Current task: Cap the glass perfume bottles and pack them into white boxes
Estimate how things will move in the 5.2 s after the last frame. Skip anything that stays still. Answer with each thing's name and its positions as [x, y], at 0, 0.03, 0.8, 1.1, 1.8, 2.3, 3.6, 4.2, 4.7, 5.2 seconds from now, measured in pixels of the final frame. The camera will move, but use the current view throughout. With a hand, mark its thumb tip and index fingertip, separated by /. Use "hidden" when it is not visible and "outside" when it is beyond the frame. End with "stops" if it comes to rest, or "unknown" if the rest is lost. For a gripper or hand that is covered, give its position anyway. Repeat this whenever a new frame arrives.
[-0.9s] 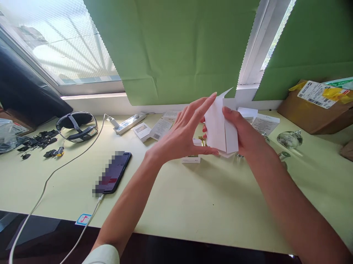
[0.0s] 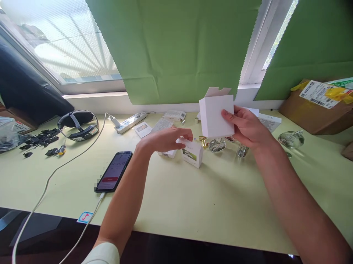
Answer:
white cardboard box insert: [217, 115] [219, 114] [207, 121] [205, 121] [195, 129] [193, 137] [184, 140] stops
white printed perfume box: [192, 153] [192, 153] [202, 161] [197, 155] [196, 154] [190, 157] [192, 161] stops
left hand: [185, 146]/[189, 142] [184, 145]/[189, 143] [185, 140]/[190, 144] [189, 141]/[193, 141] [191, 142]/[195, 136] [188, 150]/[192, 144] [182, 154]/[187, 143] [181, 153]/[187, 140] stops
right hand: [223, 110]/[218, 105] [225, 108]/[220, 103] [215, 119]/[209, 109] [212, 125]/[204, 111] [202, 141]/[199, 129] [202, 144]/[200, 138] [194, 147]/[199, 149] [198, 146]/[193, 140] [198, 147]/[195, 146] [198, 148]/[192, 143]

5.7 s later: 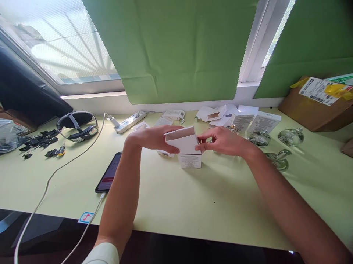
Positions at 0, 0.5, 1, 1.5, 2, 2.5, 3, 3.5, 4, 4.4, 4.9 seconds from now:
white cardboard box insert: [184, 142] [183, 142] [182, 141] [189, 143] [190, 146] [190, 147] [191, 148] [192, 150] [193, 150] hidden hidden
left hand: [180, 152]/[188, 136] [178, 152]/[187, 134] [177, 152]/[189, 135] [182, 151]/[191, 133] [185, 148]/[194, 137] [188, 155]/[199, 136] [191, 156]/[200, 142] [192, 158]/[203, 147] [188, 146]/[195, 144] [187, 142]/[199, 143] [195, 153]/[196, 157]
right hand: [197, 148]/[195, 150] [197, 150]/[195, 151] [195, 149]/[189, 141] [199, 154]/[200, 149] [201, 145]/[204, 151] [200, 154]/[200, 144] [199, 154]/[196, 149] [199, 155]/[196, 150] [202, 167]/[199, 157] [203, 163]/[201, 158] [198, 174]/[195, 165]

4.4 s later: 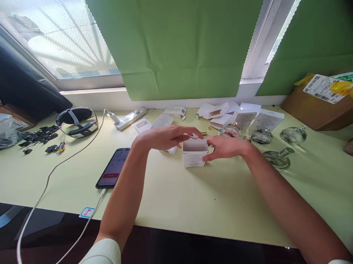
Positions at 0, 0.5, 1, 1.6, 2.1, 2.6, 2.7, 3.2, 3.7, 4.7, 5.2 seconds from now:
white printed perfume box: [195, 155] [199, 159] [207, 157] [207, 160] [205, 160] [208, 157] [208, 158] [204, 154] [200, 159] [203, 158] [192, 153]
left hand: [188, 138]/[201, 139] [196, 150]/[198, 154] [205, 151]/[204, 156] [208, 155]/[207, 160] [204, 154]/[205, 160] [207, 151]/[204, 159] [205, 150]/[201, 158] [203, 147]/[199, 153] [193, 150]/[206, 144] [192, 146]/[199, 153] [184, 140]/[189, 139]
right hand: [204, 160]/[202, 155] [198, 171]/[195, 162] [199, 167]/[196, 160] [201, 167]/[198, 162] [201, 167]/[196, 161] [202, 166]/[198, 159] [201, 166]/[199, 159] [201, 166]/[197, 155] [201, 169]/[197, 159] [207, 154]/[203, 145] [282, 124]/[277, 123]

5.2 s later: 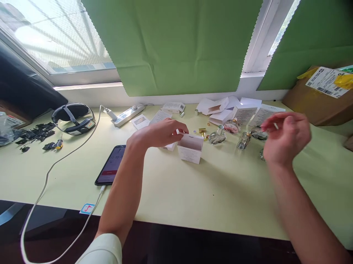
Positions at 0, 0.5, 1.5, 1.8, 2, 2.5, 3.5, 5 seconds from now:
white printed perfume box: [190, 150] [188, 150] [190, 156] [176, 155] [179, 152] [193, 147] [196, 147] [197, 148]
round glass perfume bottle with silver cap: [273, 155] [273, 155] [280, 153] [273, 154] [269, 155] [224, 117] [197, 128] [197, 133]
left hand: [182, 137]/[187, 135] [187, 139]/[193, 135] [184, 135]/[190, 138] [174, 137]/[181, 141] [179, 135]/[185, 136] [190, 132]/[190, 132] [186, 138]/[185, 140] [187, 139]/[190, 140]
right hand: [282, 119]/[277, 118] [296, 152]/[301, 144] [287, 157]/[291, 144] [280, 158]/[284, 146] [277, 159]/[280, 146] [232, 118]/[228, 102] [205, 129]/[200, 119] [205, 134]/[204, 126]

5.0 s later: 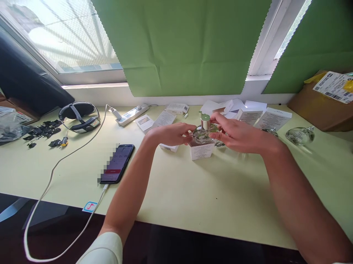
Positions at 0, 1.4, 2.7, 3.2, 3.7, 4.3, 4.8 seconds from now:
round glass perfume bottle with silver cap: [203, 135] [203, 140] [202, 143] [202, 143] [202, 143] [202, 143] hidden
left hand: [192, 141]/[194, 142] [194, 132]/[199, 131] [203, 149]/[198, 150] [200, 143]/[203, 144] [197, 143]/[207, 134] [197, 144]/[205, 140] [199, 146]/[200, 138]
right hand: [210, 136]/[209, 128] [204, 144]/[197, 138] [206, 147]/[201, 149] [217, 138]/[207, 135] [211, 145]/[209, 144] [208, 137]/[210, 143] [210, 139]/[207, 139]

